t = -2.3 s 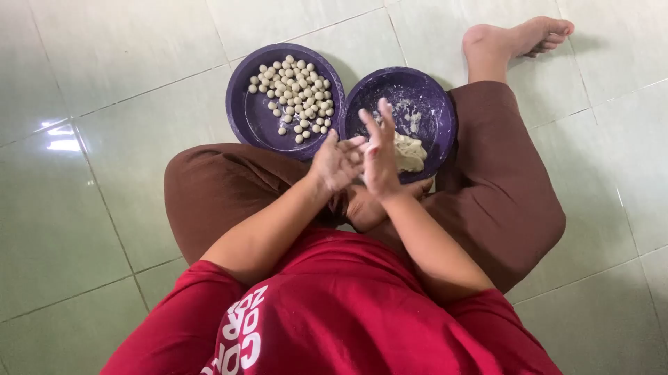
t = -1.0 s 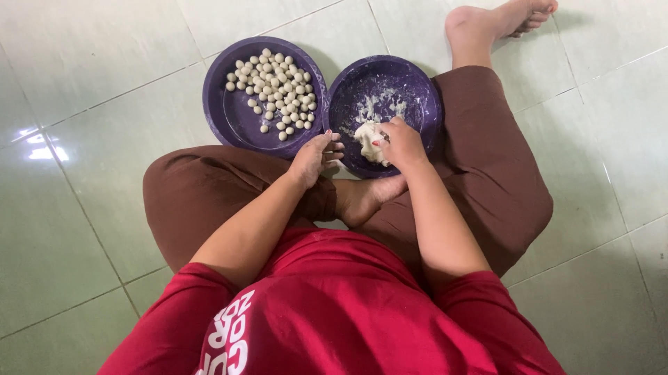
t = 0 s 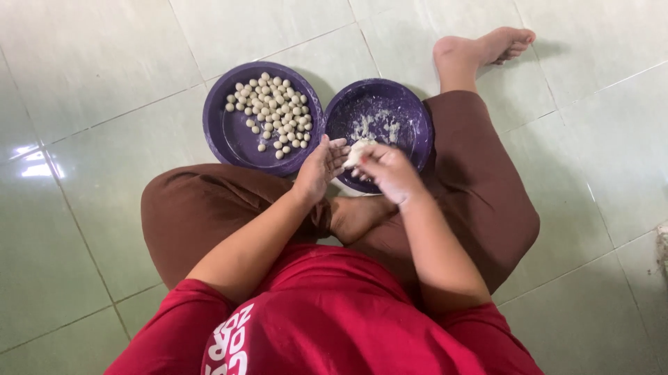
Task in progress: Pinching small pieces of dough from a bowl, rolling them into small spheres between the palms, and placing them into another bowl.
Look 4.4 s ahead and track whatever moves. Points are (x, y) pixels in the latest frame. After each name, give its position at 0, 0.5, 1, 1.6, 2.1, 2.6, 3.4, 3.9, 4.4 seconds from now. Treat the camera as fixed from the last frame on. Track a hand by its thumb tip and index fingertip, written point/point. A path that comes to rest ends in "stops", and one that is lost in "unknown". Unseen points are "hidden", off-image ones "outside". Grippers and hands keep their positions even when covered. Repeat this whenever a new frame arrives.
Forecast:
large lump of dough: (361, 156) (383, 166) stops
left hand: (323, 134)/(343, 140) (302, 132)/(329, 135) (312, 149)/(345, 143) (331, 160)/(341, 137) (319, 145)/(336, 129) (325, 151)/(340, 138) (328, 159)/(337, 131) (327, 164)/(336, 137) (330, 164)/(336, 140)
right hand: (359, 155)/(360, 154) (326, 180)/(322, 180) (328, 197)/(309, 156) (319, 197)/(309, 156) (319, 189)/(313, 150) (316, 184)/(315, 147) (316, 185)/(321, 149) stops

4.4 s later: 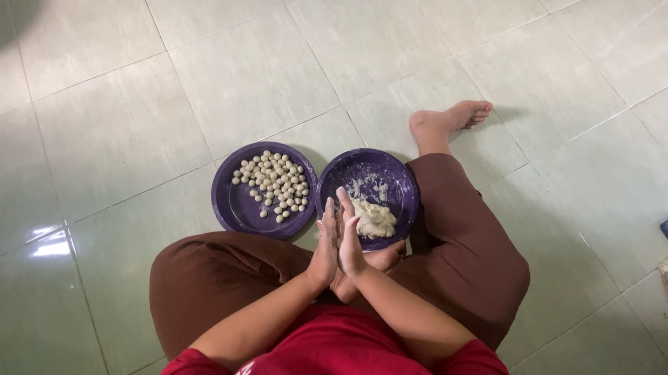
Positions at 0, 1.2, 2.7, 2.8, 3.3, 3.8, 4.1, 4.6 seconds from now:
large lump of dough: (374, 219) (374, 219) (374, 211) (374, 211) (359, 214) (357, 215) (359, 215) (368, 214)
left hand: (324, 216)/(329, 194) (317, 211)/(325, 189) (284, 189)/(290, 189) (297, 194)/(304, 193) (329, 218)/(332, 213) (328, 220)/(331, 214) (328, 219)/(332, 214) (305, 190)/(331, 191)
right hand: (311, 235)/(318, 205) (312, 229)/(318, 202) (354, 209)/(356, 202) (357, 208)/(356, 205) (367, 200)/(362, 197) (367, 211)/(366, 205) (371, 212)/(369, 207) (331, 219)/(328, 210)

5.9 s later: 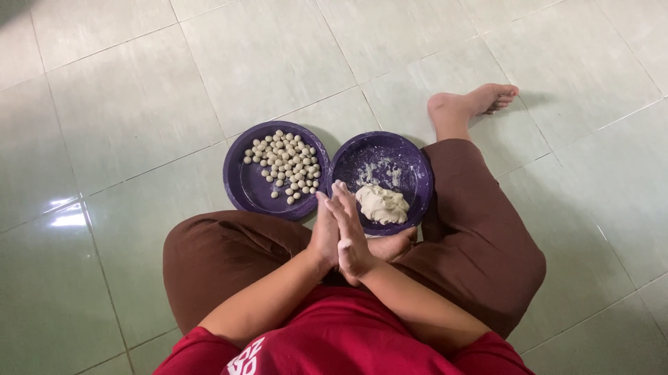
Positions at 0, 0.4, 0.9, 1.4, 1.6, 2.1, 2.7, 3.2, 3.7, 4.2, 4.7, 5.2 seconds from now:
left hand: (335, 208)/(342, 186) (334, 188)/(351, 180) (334, 198)/(347, 183) (343, 187)/(352, 172) (323, 182)/(347, 174) (317, 185)/(330, 161) (337, 197)/(345, 177) (324, 185)/(339, 171) (324, 194)/(338, 173) (331, 194)/(346, 175) (338, 201)/(351, 182) (325, 180)/(342, 178)
right hand: (347, 239)/(325, 195) (355, 234)/(327, 192) (353, 241)/(324, 194) (359, 207)/(344, 171) (362, 206)/(344, 170) (361, 221)/(338, 183) (367, 225)/(344, 179) unknown

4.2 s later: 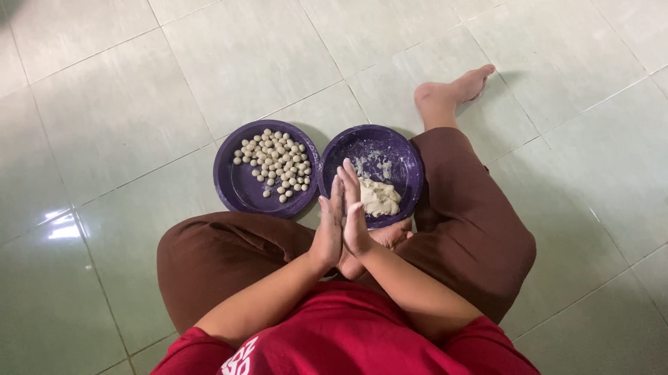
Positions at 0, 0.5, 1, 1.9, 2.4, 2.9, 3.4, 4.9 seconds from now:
large lump of dough: (378, 198) (378, 198) (378, 198) (364, 190) (374, 191) stops
left hand: (320, 186)/(336, 167) (328, 193)/(341, 174) (315, 173)/(332, 170) (238, 156)/(243, 160) (255, 160)/(261, 161) (262, 163)/(265, 166) (266, 163)/(268, 165) (331, 192)/(336, 192)

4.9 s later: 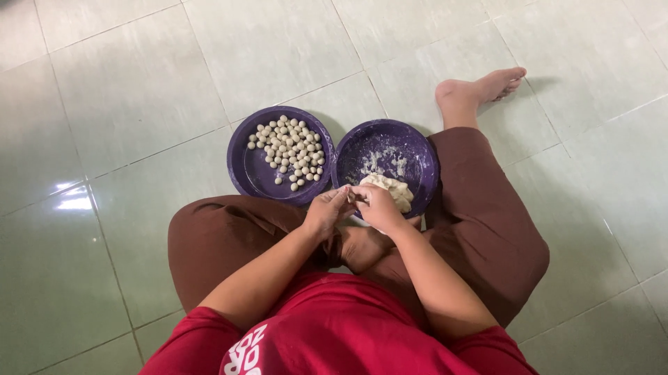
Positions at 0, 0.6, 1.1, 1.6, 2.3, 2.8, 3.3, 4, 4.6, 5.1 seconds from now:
left hand: (345, 190)/(350, 191) (350, 197)/(351, 193) (348, 195)/(349, 193) (348, 194)/(350, 190) (347, 192)/(354, 191) (354, 190)/(358, 188) (357, 193)/(358, 198) (344, 187)/(349, 188) (331, 173)/(356, 165) (329, 174)/(343, 156)
right hand: (357, 205)/(349, 193) (360, 206)/(353, 188) (387, 196)/(390, 189) (390, 192)/(387, 189) (356, 200)/(350, 191) (361, 194)/(356, 186) (351, 203)/(354, 182) (345, 200)/(349, 185) (360, 203)/(350, 161) (365, 229)/(344, 172)

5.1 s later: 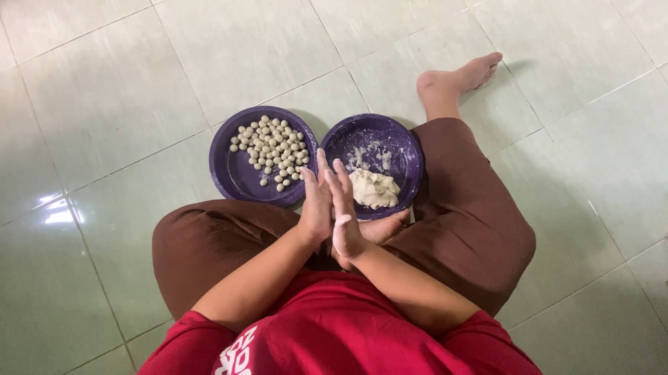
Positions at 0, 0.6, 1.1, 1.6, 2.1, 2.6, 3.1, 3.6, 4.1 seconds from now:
left hand: (310, 168)/(324, 149) (326, 179)/(333, 157) (310, 172)/(322, 149) (327, 180)/(334, 157) (316, 172)/(326, 150) (321, 176)/(332, 153) (326, 179)/(339, 157) (318, 173)/(329, 151) (322, 170)/(338, 151)
right hand: (349, 221)/(325, 165) (371, 195)/(353, 152) (359, 202)/(343, 165) (362, 193)/(346, 156) (357, 201)/(340, 163) (369, 190)/(348, 152) (367, 181)/(350, 153) (364, 200)/(345, 158) (364, 201)/(343, 159)

